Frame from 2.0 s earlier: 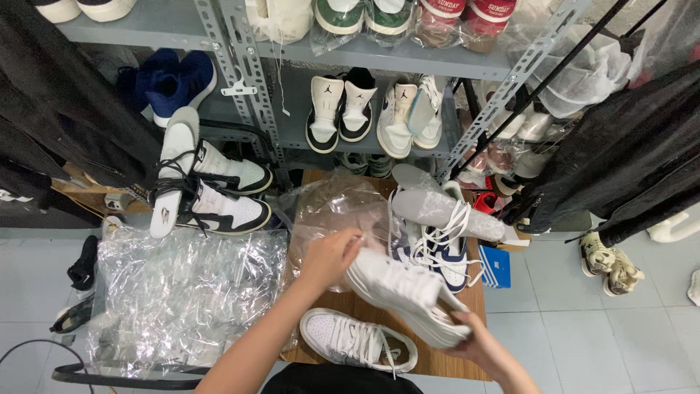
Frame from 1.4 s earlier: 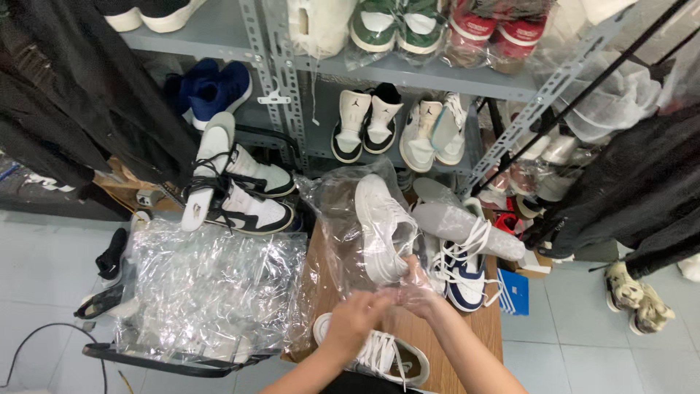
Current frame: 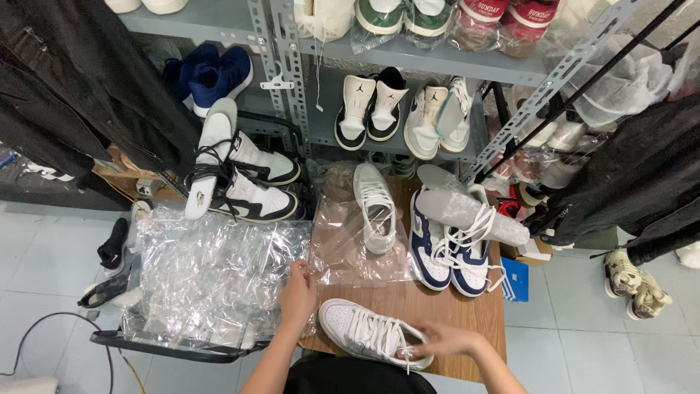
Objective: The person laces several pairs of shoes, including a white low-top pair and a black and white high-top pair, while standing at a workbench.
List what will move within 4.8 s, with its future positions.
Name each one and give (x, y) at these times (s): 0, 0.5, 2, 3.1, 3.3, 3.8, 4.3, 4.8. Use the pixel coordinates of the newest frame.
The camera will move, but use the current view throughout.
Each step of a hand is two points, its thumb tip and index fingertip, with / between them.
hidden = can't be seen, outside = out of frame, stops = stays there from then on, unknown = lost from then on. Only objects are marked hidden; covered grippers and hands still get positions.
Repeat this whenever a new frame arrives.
white low-top sneaker: (374, 206) (374, 206) (374, 206) (367, 223) (373, 219) (388, 230) stops
white low-top sneaker: (374, 334) (394, 331) (332, 221) (333, 222) (340, 221) (351, 230) (356, 226) (356, 226)
clear plastic bag: (350, 235) (350, 231) (351, 240) (350, 244) (354, 242) (361, 257) (368, 252) (368, 252)
left hand: (312, 275)/(303, 263) (326, 267)/(317, 269) (294, 286)/(293, 278) (334, 281)/(315, 242) (344, 279)/(325, 242) (351, 292)/(334, 251) (349, 194)/(343, 191) (346, 178)/(343, 173)
right hand: (414, 345)/(413, 323) (441, 346)/(429, 335) (357, 294)/(359, 278) (369, 261)/(383, 265) (381, 245)/(378, 252) (391, 260)/(388, 268) (384, 151)/(396, 147) (380, 120)/(396, 129)

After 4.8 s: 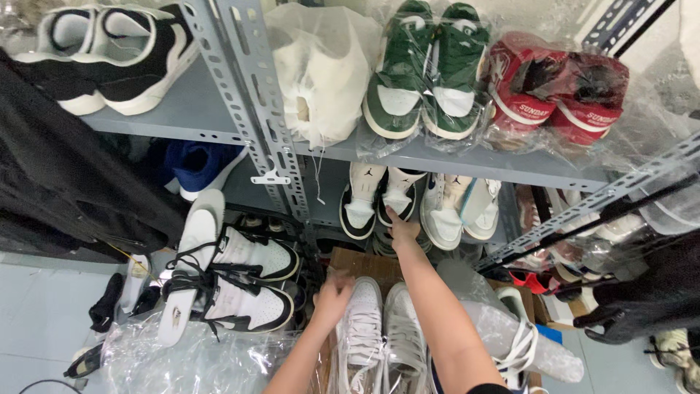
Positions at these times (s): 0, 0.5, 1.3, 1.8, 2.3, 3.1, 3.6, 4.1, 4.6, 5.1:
white low-top sneaker: (402, 337) (402, 337) (402, 337) (402, 337) (402, 337) (410, 350) (410, 325) (392, 221) (389, 203) (380, 216)
white low-top sneaker: (361, 334) (361, 334) (361, 334) (361, 334) (361, 334) (367, 344) (363, 308) (356, 215) (357, 199) (348, 211)
clear plastic bag: (377, 345) (377, 345) (377, 345) (377, 345) (377, 345) (381, 358) (377, 329) (371, 232) (372, 211) (363, 233)
black and white Jordan sneaker: (361, 199) (357, 211) (301, 335) outside outside outside stops
black and white Jordan sneaker: (399, 195) (399, 221) (358, 328) (237, 384) outside (220, 381) stops
left hand: (350, 284)/(346, 274) (355, 233)/(351, 233) outside/(281, 361) outside outside (373, 388)/(352, 365) (358, 346)/(338, 325) (351, 239)/(339, 230) (356, 233)/(345, 218) (326, 343)/(325, 329)
right hand: (387, 207)/(405, 213) (393, 245)/(395, 242) (356, 391)/(361, 348) outside/(272, 370) outside/(260, 383) outside/(407, 386) (406, 370)/(407, 352) (395, 247)/(388, 244) (382, 233)/(400, 228) (341, 322)/(358, 301)

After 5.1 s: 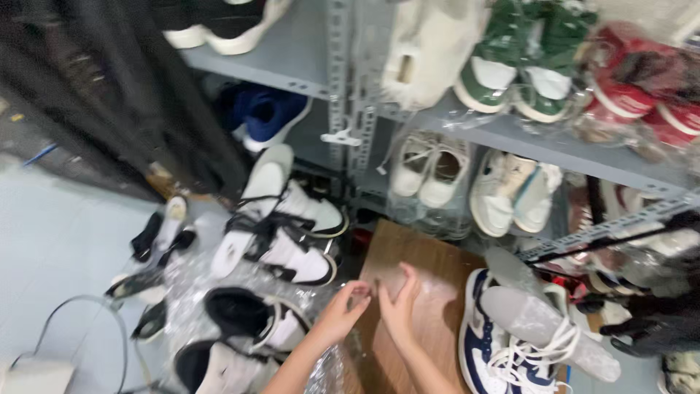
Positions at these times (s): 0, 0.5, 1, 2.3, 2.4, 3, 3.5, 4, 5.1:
black and white Jordan sneaker: (224, 370) (243, 369) (243, 368) (372, 340) (369, 338) (368, 346) stops
black and white Jordan sneaker: (257, 317) (263, 326) (257, 331) (415, 344) (413, 346) (410, 355) (414, 349) (414, 356) (413, 346)
black shoelace: hidden hidden hidden hidden hidden hidden hidden (524, 359) outside
left hand: (367, 302)/(366, 288) (268, 390)/outside (264, 383)/outside (377, 373)/(351, 328) (371, 371)/(349, 331) outside/(406, 387) outside/(409, 389) outside/(397, 365) (428, 336)/(411, 308)
right hand: (382, 286)/(402, 269) (290, 343)/(307, 322) (280, 360)/(290, 333) (410, 388)/(409, 383) (406, 391)/outside (430, 333)/(432, 316) (405, 335)/(407, 315) (555, 381)/(552, 349) (417, 385)/(431, 373)

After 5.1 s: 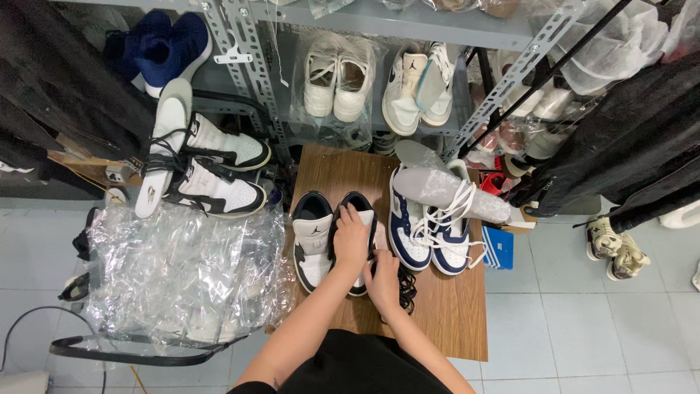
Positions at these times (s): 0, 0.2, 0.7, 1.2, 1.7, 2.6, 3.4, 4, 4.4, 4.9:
black shoelace: (406, 287) (406, 287) (406, 287) (406, 287) (406, 287) (406, 287) (403, 269) (295, 237) (325, 271) (334, 258)
black shoelace: (408, 295) (408, 295) (408, 295) (408, 295) (408, 295) (408, 295) (414, 276) (438, 285) (413, 299) (425, 288)
left hand: (367, 226)/(347, 205) (367, 226)/(350, 206) (323, 254)/(299, 229) (318, 261)/(302, 228) (323, 258)/(304, 238) (330, 288)/(312, 247) (403, 273)/(402, 259) (116, 195)/(120, 204) (253, 238)/(269, 233) (283, 243)/(279, 238)
right hand: (364, 266)/(374, 255) (365, 264)/(375, 254) (343, 252)/(350, 230) (311, 223)/(321, 220) (309, 204)/(315, 203) (336, 293)/(374, 250) (422, 272)/(425, 262) (570, 274)/(575, 274) (476, 264)/(481, 252) (396, 297)/(399, 285)

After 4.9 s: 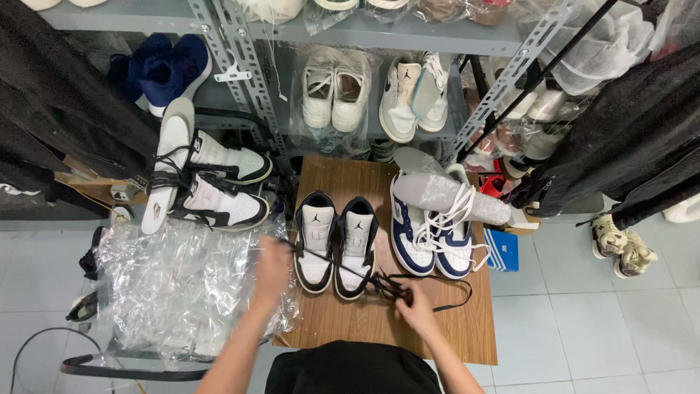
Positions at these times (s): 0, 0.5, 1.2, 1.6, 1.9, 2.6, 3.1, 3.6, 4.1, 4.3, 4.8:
black shoelace: (334, 264) (236, 247) (211, 270) (281, 257) (279, 259) (291, 267) (289, 270) (291, 270) (300, 271) (345, 276) (333, 275)
black shoelace: (427, 290) (416, 285) (431, 288) (419, 296) (420, 292) (392, 298) stops
left hand: (284, 251)/(279, 247) (65, 221)/(54, 224) outside/(1, 256) (325, 283)/(317, 265) (308, 272)/(305, 269) (357, 295)/(336, 279) (350, 294)/(337, 280) (353, 297)/(337, 286) (354, 280)/(346, 287) (344, 275)/(342, 291) (281, 259)/(271, 240)
right hand: (399, 301)/(401, 289) (461, 292)/(460, 286) (544, 266)/(536, 264) (377, 301)/(382, 280) (423, 277)/(423, 274) (356, 232)/(360, 207) (352, 278)/(354, 267) (344, 225)/(348, 212) (364, 247)/(368, 226) (354, 290)/(350, 273) (400, 271)/(400, 268)

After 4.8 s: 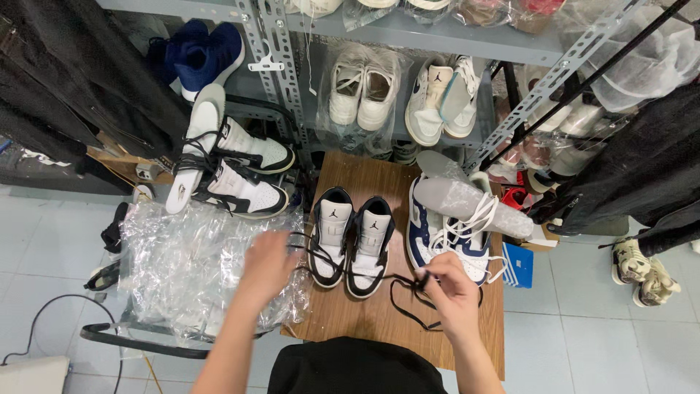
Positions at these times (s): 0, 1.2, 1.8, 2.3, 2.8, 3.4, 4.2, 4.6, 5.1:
black shoelace: (355, 273) (303, 259) (299, 258) (298, 258) (297, 257) (296, 257) (294, 256) (294, 259) (288, 260)
left hand: (302, 252)/(293, 232) (362, 293)/(362, 306) (349, 287)/(346, 273) (375, 278)/(371, 275) (369, 265)/(372, 261) (373, 270)/(376, 264) (373, 262)/(373, 256) (362, 254)/(367, 249) (352, 241)/(346, 233)
right hand: (420, 275)/(421, 273) (390, 288)/(390, 277) (395, 275)/(398, 275) (391, 272)/(390, 267) (388, 268)/(393, 263) (389, 271)/(388, 250) (382, 268)/(386, 255) (379, 275)/(387, 252) (377, 266)/(378, 259)

